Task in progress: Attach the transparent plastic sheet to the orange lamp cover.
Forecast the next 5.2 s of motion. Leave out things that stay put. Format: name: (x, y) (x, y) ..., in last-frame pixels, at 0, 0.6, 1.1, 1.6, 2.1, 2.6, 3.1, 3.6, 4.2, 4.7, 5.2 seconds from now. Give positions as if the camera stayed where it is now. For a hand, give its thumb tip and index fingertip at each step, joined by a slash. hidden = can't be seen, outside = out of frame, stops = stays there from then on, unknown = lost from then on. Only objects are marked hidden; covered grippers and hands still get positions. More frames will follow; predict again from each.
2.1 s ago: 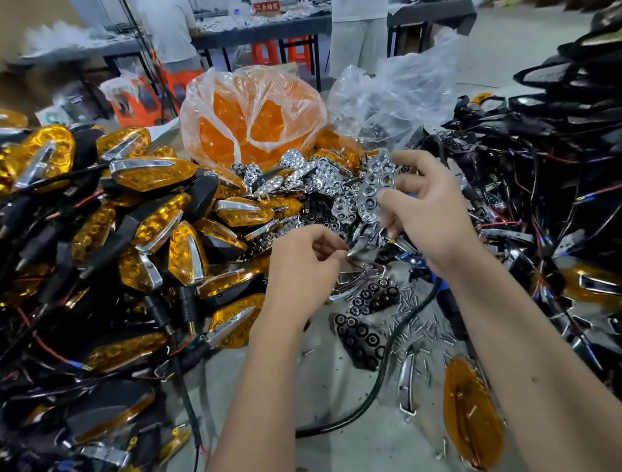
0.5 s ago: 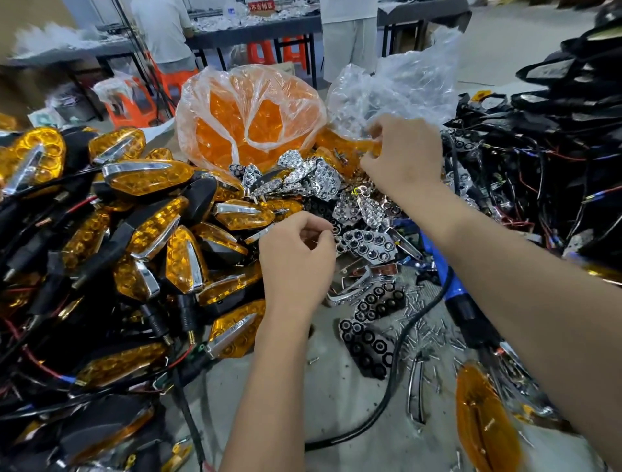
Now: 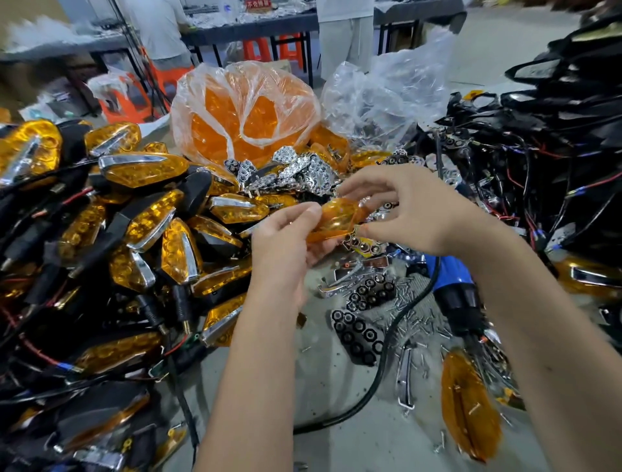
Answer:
orange lamp cover: (335, 218) (308, 220) (312, 219) (317, 219) (330, 227) (342, 239) (338, 243) (315, 229) (301, 221) (309, 220) (311, 218)
shiny trim strip: (372, 263) (359, 263) (358, 211) (347, 202) (360, 196) (328, 216) (322, 222) (324, 237) (318, 221) (317, 213) (319, 215)
left hand: (316, 210)/(317, 210) (295, 214)/(291, 210) (291, 221)/(297, 208) (291, 222)/(297, 208) (293, 216)/(314, 213) (311, 213)/(330, 220) (311, 213)/(330, 223) (315, 203)/(306, 209) (306, 193)/(289, 201) (306, 196)/(293, 197) (321, 202)/(310, 204)
right hand: (357, 230)/(339, 200) (348, 274)/(350, 265) (349, 193)/(347, 187) (360, 175)/(365, 188) (351, 183)/(341, 188) (331, 208)/(331, 217) (324, 226)/(331, 232) (329, 207)/(331, 209) (323, 233)/(333, 214) (330, 207)/(325, 219) (334, 215)/(329, 218)

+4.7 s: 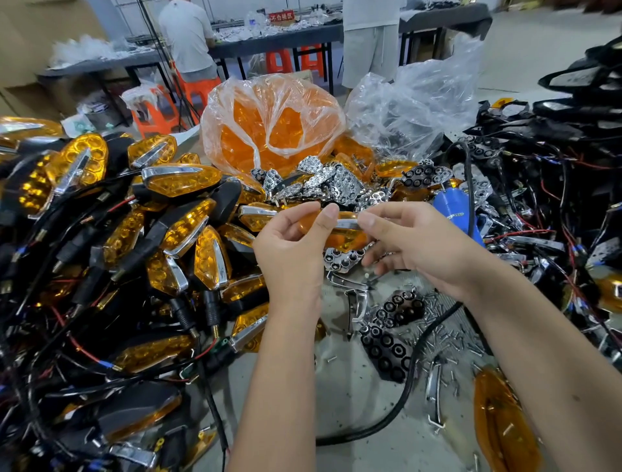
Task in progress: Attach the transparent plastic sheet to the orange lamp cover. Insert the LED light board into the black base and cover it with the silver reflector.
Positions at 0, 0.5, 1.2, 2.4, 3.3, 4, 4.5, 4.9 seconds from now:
orange lamp cover: (335, 230) (337, 228) (341, 225) (387, 299) stops
black wired base with LED board: hidden hidden hidden hidden hidden hidden (540, 110) (428, 138)
left hand: (335, 207)/(321, 207) (350, 213)/(338, 215) (357, 212)/(350, 217) (325, 259)/(348, 250) (463, 212)/(494, 205) (521, 214)/(539, 207) (519, 197)/(532, 190) (430, 125)/(456, 140)
right hand: (360, 218)/(353, 229) (363, 227)/(356, 228) (362, 225)/(366, 226) (395, 283)/(395, 294) (534, 175)/(516, 179) (542, 172)/(549, 153) (558, 112)/(556, 128) (455, 186)/(491, 199)

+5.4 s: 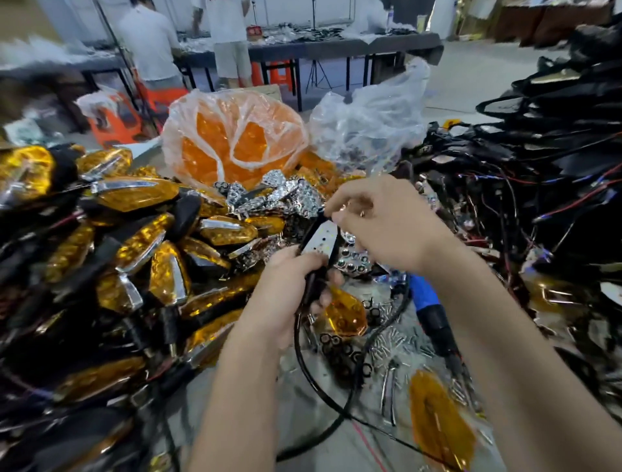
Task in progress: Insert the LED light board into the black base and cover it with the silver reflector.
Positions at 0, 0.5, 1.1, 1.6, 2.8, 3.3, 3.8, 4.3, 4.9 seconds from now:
black wired base with LED board: (320, 243) (326, 238) (327, 233) (329, 232) (336, 270) (341, 277) (340, 275) (334, 272) (267, 259)
left hand: (320, 256)/(329, 260) (327, 241)/(327, 258) (329, 235)/(333, 256) (332, 234)/(337, 255) (334, 241)/(343, 239) (271, 232)/(257, 204) (296, 247)/(301, 225) (332, 253)/(344, 246) (260, 252)/(275, 245)
right hand: (337, 212)/(327, 220) (335, 211)/(339, 205) (336, 205)/(330, 207) (335, 201)/(330, 204) (328, 243)/(326, 244) (335, 247)/(333, 250) (335, 245)/(331, 248) (336, 245)/(325, 235) (317, 272)/(302, 250)

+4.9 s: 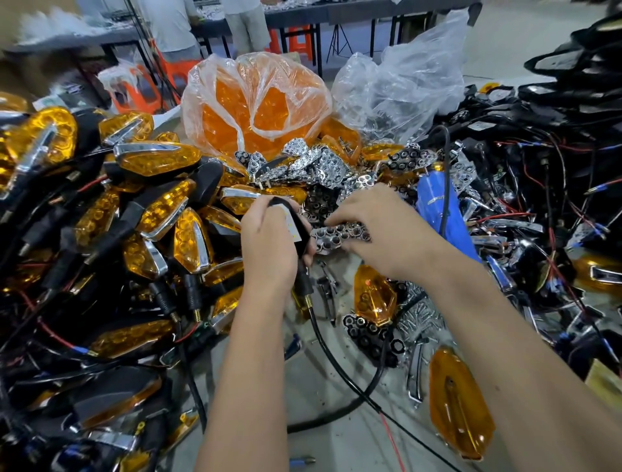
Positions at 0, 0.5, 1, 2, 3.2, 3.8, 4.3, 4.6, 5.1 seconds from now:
black wired base with LED board: (291, 228) (288, 225) (309, 225) (317, 223) (325, 232) (316, 218) (312, 217) (319, 205) (322, 201)
silver reflector: (339, 236) (336, 195) (363, 196) (339, 225) (323, 224) (314, 212) (309, 216) (319, 203) (321, 199)
left hand: (284, 221)/(299, 213) (284, 220)/(295, 210) (301, 222)/(315, 211) (315, 215)/(331, 208) (308, 215)/(331, 202) (308, 192)/(330, 179) (282, 195)/(317, 185) (305, 191)/(314, 189) (313, 185)/(317, 190)
right hand: (341, 243)/(326, 220) (348, 191)/(349, 211) (359, 188)/(387, 199) (342, 200)/(349, 174) (319, 219)/(325, 212) (323, 218)/(333, 191) (320, 221)/(328, 225) (328, 209)/(340, 219) (329, 206)/(332, 206)

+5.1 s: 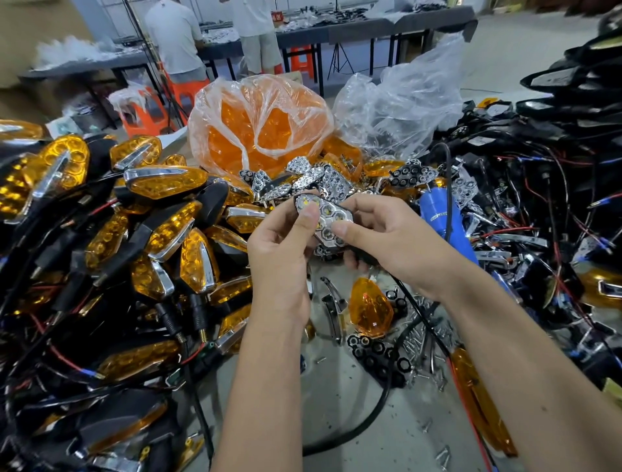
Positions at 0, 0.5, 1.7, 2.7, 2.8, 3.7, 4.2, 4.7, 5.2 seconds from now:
black wired base with LED board: (325, 220) (329, 224) (341, 243) (340, 240) (340, 240) (339, 236) (333, 230) (345, 236) (357, 219)
silver reflector: (324, 218) (329, 222) (374, 224) (376, 218) (375, 218) (371, 216) (370, 215) (375, 223) (404, 195)
left hand: (316, 204)/(320, 209) (328, 204)/(327, 216) (334, 229)/(339, 219) (324, 227)/(337, 217) (323, 227)/(337, 218) (321, 219)/(318, 198) (320, 204)/(347, 215) (334, 209)/(340, 230) (279, 199)/(324, 229)
right hand: (332, 224)/(335, 225) (327, 244)/(339, 214) (332, 230)/(338, 228) (345, 236)/(344, 220) (345, 238)/(342, 221) (347, 230)/(337, 215) (329, 227)/(347, 220) (341, 218)/(341, 221) (367, 196)/(377, 202)

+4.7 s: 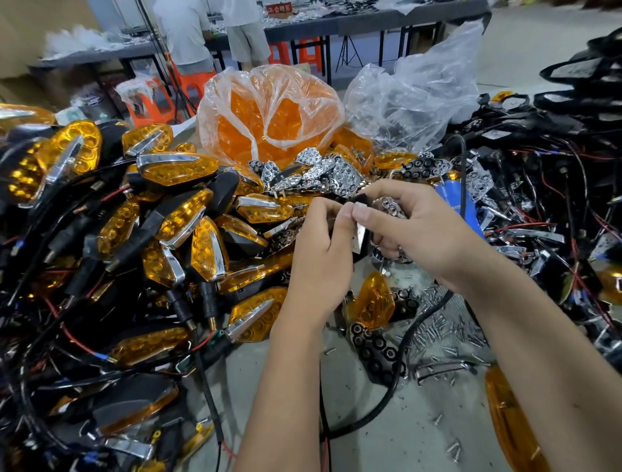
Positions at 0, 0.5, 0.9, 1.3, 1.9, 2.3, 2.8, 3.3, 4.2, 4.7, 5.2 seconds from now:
black wired base with LED board: (358, 227) (372, 209) (366, 215) (367, 216) (367, 215) (368, 213) (376, 219) (374, 252) (347, 230) (333, 222) (327, 231)
silver reflector: (390, 214) (421, 185) (414, 186) (413, 186) (414, 189) (416, 189) (422, 187) (402, 211) (408, 173) (409, 207) (341, 215)
left hand: (348, 198)/(353, 220) (292, 188)/(336, 220) (304, 187)/(347, 225) (319, 187)/(359, 228) (379, 224)/(386, 231) (378, 227)/(387, 211) (383, 244)/(381, 219) (377, 244)/(397, 223) (345, 224)/(365, 223) (332, 216)/(348, 211) (323, 219)/(341, 215)
right hand: (355, 208)/(354, 211) (382, 185)/(392, 192) (377, 191)/(383, 199) (376, 191)/(383, 201) (377, 187)/(382, 201) (376, 186)/(379, 197) (382, 192)/(383, 200) (368, 224)/(365, 228) (385, 193)/(376, 157) (398, 162)/(392, 175) (346, 211)/(349, 198)

